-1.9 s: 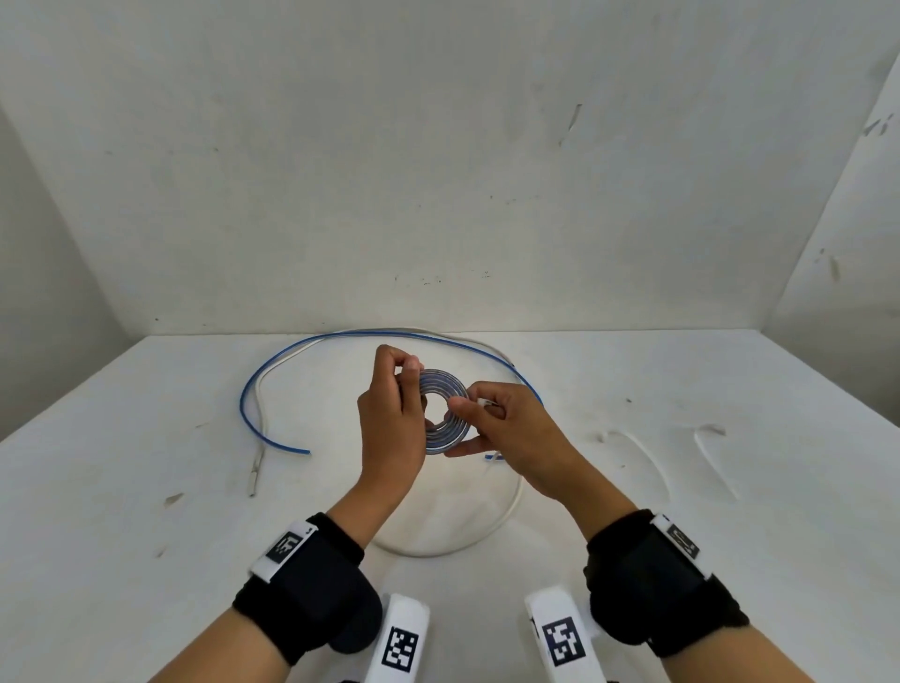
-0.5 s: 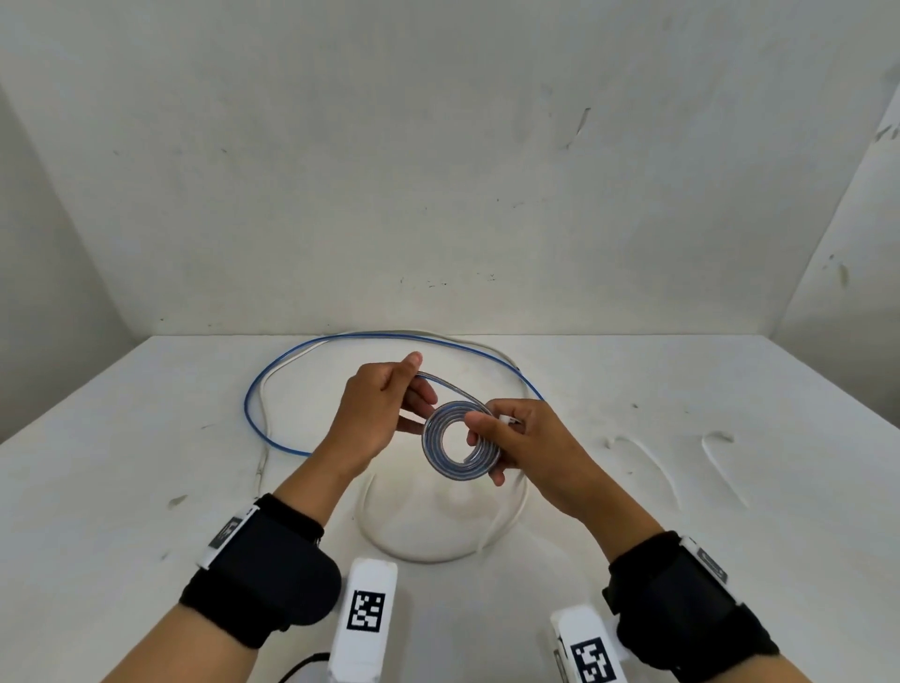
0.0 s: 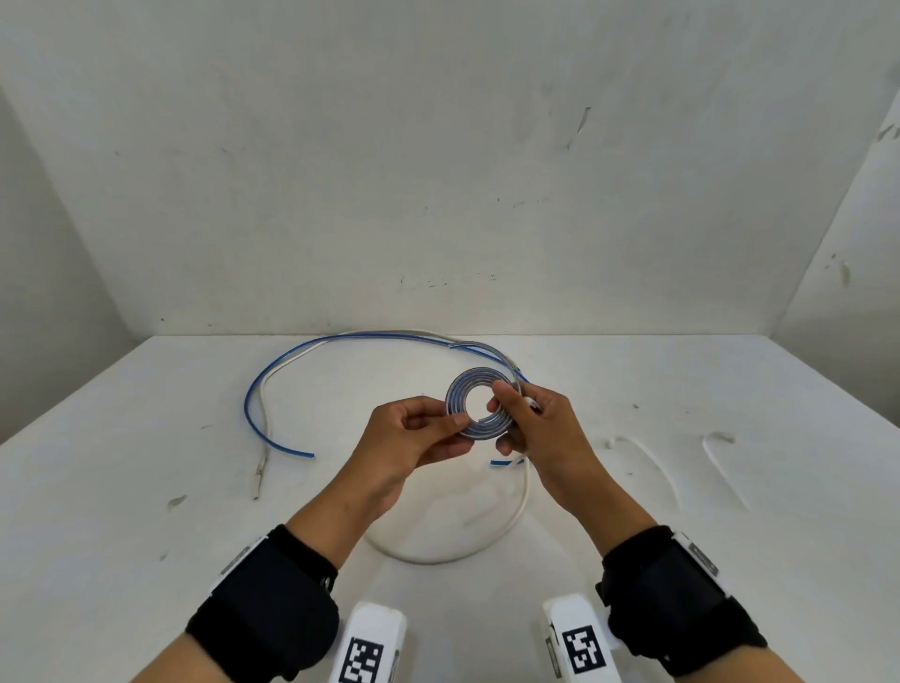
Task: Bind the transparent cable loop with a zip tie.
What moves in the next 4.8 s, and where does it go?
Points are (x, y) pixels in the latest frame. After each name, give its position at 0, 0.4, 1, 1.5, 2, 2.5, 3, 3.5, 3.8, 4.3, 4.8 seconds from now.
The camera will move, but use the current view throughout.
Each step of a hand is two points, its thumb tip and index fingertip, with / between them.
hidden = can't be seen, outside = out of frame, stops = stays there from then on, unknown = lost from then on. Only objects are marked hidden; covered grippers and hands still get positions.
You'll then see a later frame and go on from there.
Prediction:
coiled transparent cable: (481, 403) (481, 397) (466, 424) (468, 430) (486, 418) (487, 423) (478, 409) (462, 398) (469, 389) (468, 403) (464, 410)
white zip tie: (502, 511) (505, 506) (508, 500) (503, 525) hidden hidden hidden (530, 419) (526, 414) (519, 404) (512, 395)
left hand: (465, 420)/(462, 418) (453, 402)/(473, 409) (454, 371)/(480, 414) (452, 366)/(459, 374) (453, 379)/(463, 405) (465, 390)/(491, 427) (447, 385)/(461, 411) (431, 377)/(454, 401) (433, 368)/(455, 392) (435, 380)/(450, 404) (432, 387)/(453, 409)
right hand: (494, 384)/(491, 410) (495, 383)/(488, 407) (476, 408)/(472, 432) (473, 406)/(479, 439) (496, 396)/(502, 429) (497, 394)/(491, 425) (525, 366)/(527, 402) (568, 315)/(575, 357) (493, 374)/(515, 415) (504, 382)/(519, 414) (605, 300)/(594, 349)

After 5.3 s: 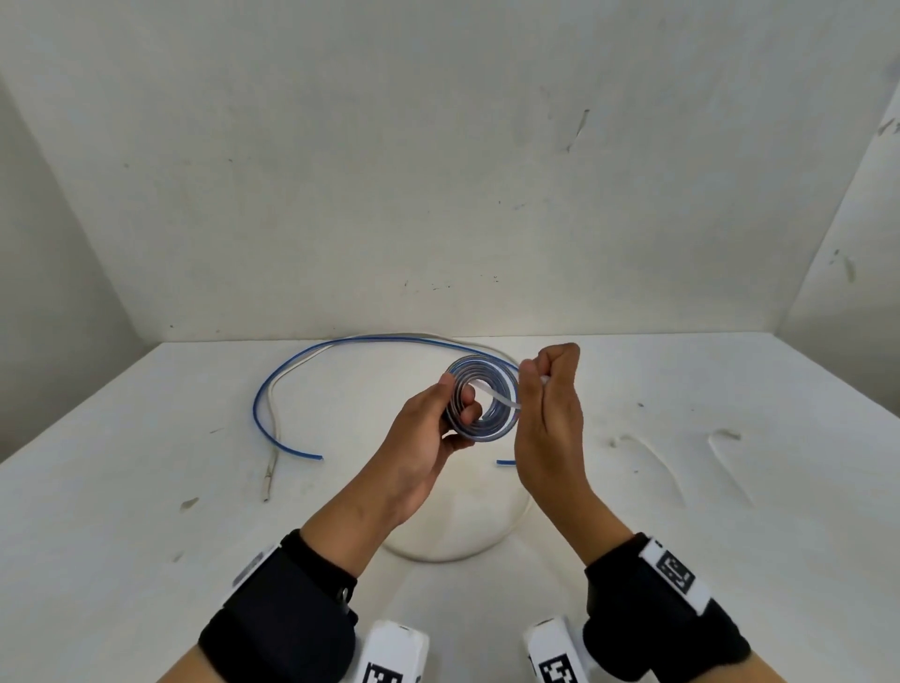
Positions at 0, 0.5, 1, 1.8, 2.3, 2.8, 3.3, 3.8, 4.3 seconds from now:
coiled transparent cable: (481, 397) (466, 412) (480, 422) (476, 414) (469, 419) (467, 428) (476, 455) stops
white zip tie: (498, 397) (498, 410) (502, 394) (489, 378) (479, 381) (478, 400) (489, 417) (490, 408) (492, 388)
left hand: (448, 374)/(475, 403) (440, 383)/(462, 407) (467, 417)/(473, 408) (456, 421)/(471, 397) (457, 422)/(464, 396) (456, 423)/(470, 402) (467, 414)/(466, 449) (468, 411)/(472, 446) (464, 402)/(476, 442)
right hand: (530, 360)/(536, 381) (474, 415)/(491, 412) (505, 354)/(500, 357) (506, 352)/(494, 359) (491, 365)/(489, 373) (471, 379)/(460, 392) (481, 384)/(491, 393) (515, 360)/(513, 373) (487, 370)/(505, 385)

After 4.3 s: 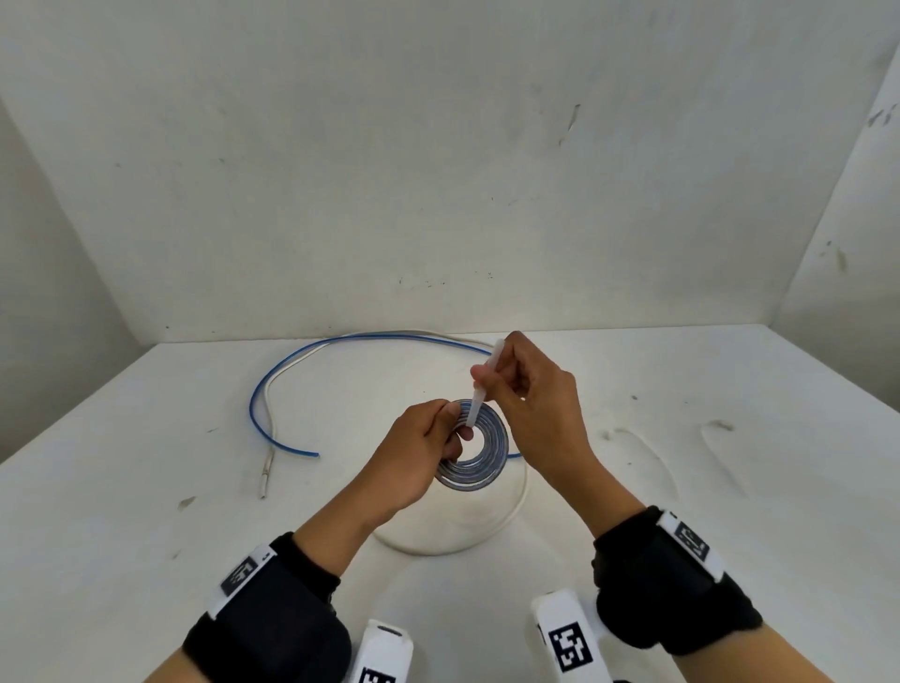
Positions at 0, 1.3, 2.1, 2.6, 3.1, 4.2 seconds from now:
coiled transparent cable: (472, 445) (488, 440) (483, 434) (487, 413) (481, 424) (475, 446)
white zip tie: (484, 383) (496, 364) (503, 366) (523, 362) (503, 356) (495, 376)
left hand: (457, 397)/(469, 437) (427, 395)/(451, 422) (462, 433)/(457, 434) (478, 436)/(479, 429) (456, 386)/(453, 374) (468, 395)/(456, 418)
right hand: (479, 365)/(497, 380) (469, 395)/(477, 407) (472, 395)/(483, 394) (486, 378)/(502, 384) (478, 386)/(484, 391) (486, 380)/(498, 400)

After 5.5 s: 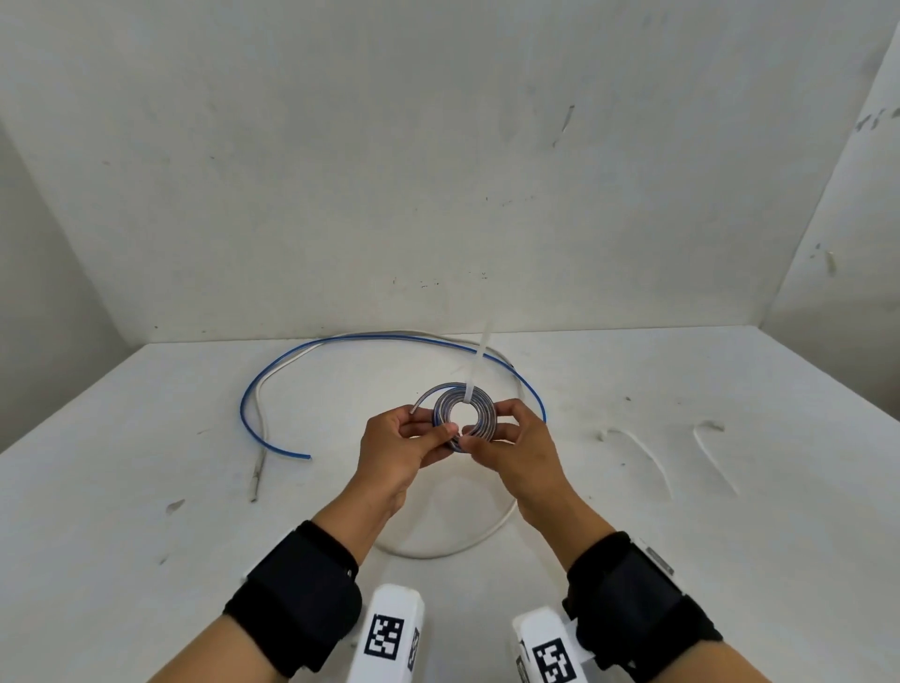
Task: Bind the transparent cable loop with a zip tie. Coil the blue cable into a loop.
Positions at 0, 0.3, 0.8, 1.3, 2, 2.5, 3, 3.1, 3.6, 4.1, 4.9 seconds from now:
coiled transparent cable: (464, 415) (464, 401) (466, 400) (476, 405) (481, 417) (555, 384) (563, 382) stops
white zip tie: (477, 363) (470, 355) (470, 353) (492, 353) (483, 361) (577, 349) (587, 359) stops
blue cable: (375, 335) (375, 335) (375, 335) (375, 335) (375, 335) (375, 335) (375, 335) (381, 332) (358, 340) (349, 337) (346, 353)
white cable: (475, 344) (475, 344) (475, 344) (475, 344) (475, 344) (475, 344) (494, 338) (495, 337) (435, 330) stops
left hand: (454, 429)/(444, 423) (443, 414)/(446, 406) (451, 420)/(447, 412) (450, 405)/(455, 412) (433, 383)/(448, 380) (529, 467)/(503, 442) (455, 433)/(461, 430) (437, 425)/(445, 423) (405, 364)/(416, 332) (444, 332)/(487, 327) (491, 351)/(527, 414)
right hand: (458, 441)/(479, 418) (462, 422)/(478, 404) (463, 423)/(480, 407) (471, 427)/(481, 414) (477, 432)/(479, 415) (552, 395)/(583, 391) (524, 409)/(552, 389) (523, 430)/(542, 397) (496, 350)/(500, 358) (471, 324)/(461, 332) (476, 353)/(474, 354)

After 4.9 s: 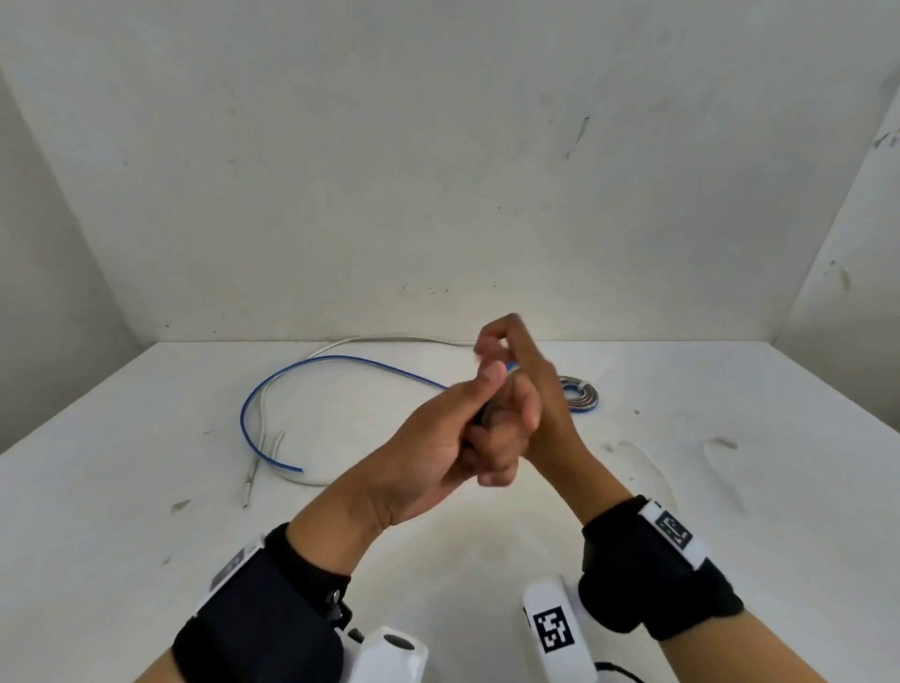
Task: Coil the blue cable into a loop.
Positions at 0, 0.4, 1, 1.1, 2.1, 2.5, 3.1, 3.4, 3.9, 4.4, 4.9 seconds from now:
blue cable: (359, 359) (345, 352) (340, 366) (336, 371) (351, 405) (369, 423) (355, 358) (327, 400) (309, 423) (338, 584) (370, 588)
left hand: (505, 361)/(541, 426) (499, 357)/(565, 353) (447, 367)/(477, 372) (457, 381)/(489, 382) (462, 449)/(433, 483) (434, 429)/(416, 474) (459, 447)/(448, 494) (509, 455)/(470, 498) (492, 406)/(487, 465) (458, 377)/(467, 428) (431, 362)/(439, 401)
right hand: (488, 363)/(486, 363) (465, 385)/(428, 400) (461, 425)/(439, 451) (459, 425)/(442, 450) (488, 411)/(453, 419) (478, 405)/(436, 403) (444, 393)/(440, 417) (447, 368)/(438, 391) (462, 379)/(456, 413) (458, 399)/(462, 428) (445, 457)/(424, 452)

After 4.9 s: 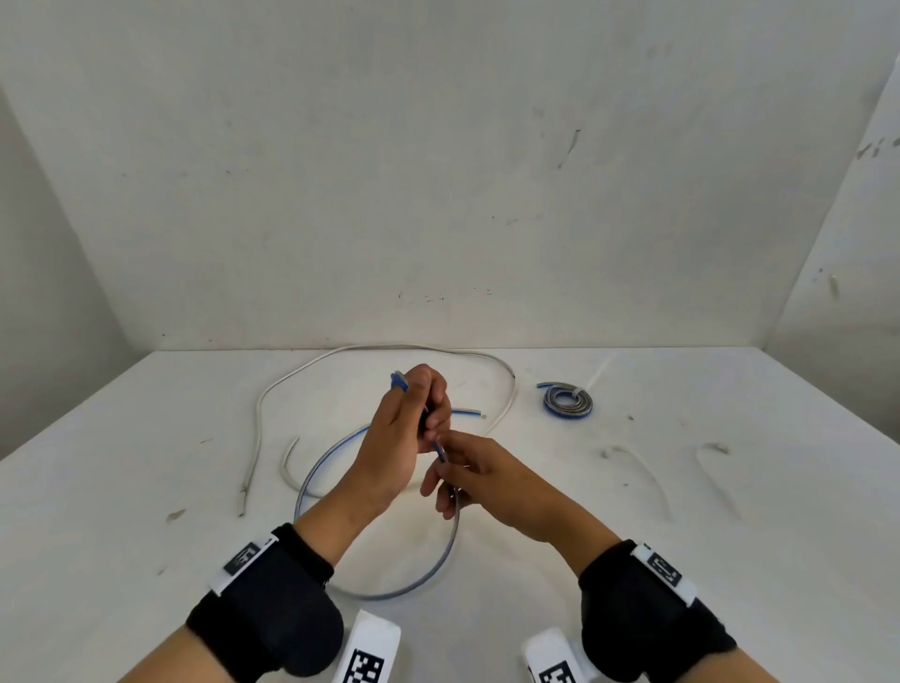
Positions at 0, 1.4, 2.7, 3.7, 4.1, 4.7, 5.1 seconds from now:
blue cable: (366, 597) (385, 493) (333, 353) (397, 380) (324, 437) (435, 520) (469, 498)
left hand: (425, 371)/(434, 409) (469, 431)/(461, 457) (400, 363)/(417, 395) (442, 402)/(429, 436) (445, 396)/(423, 436) (413, 326)/(420, 369) (436, 363)/(434, 396)
right hand: (440, 465)/(419, 460) (450, 424)/(463, 440) (457, 408)/(455, 392) (489, 399)/(458, 366) (445, 422)/(435, 437) (429, 447)/(416, 424) (471, 451)/(447, 458)

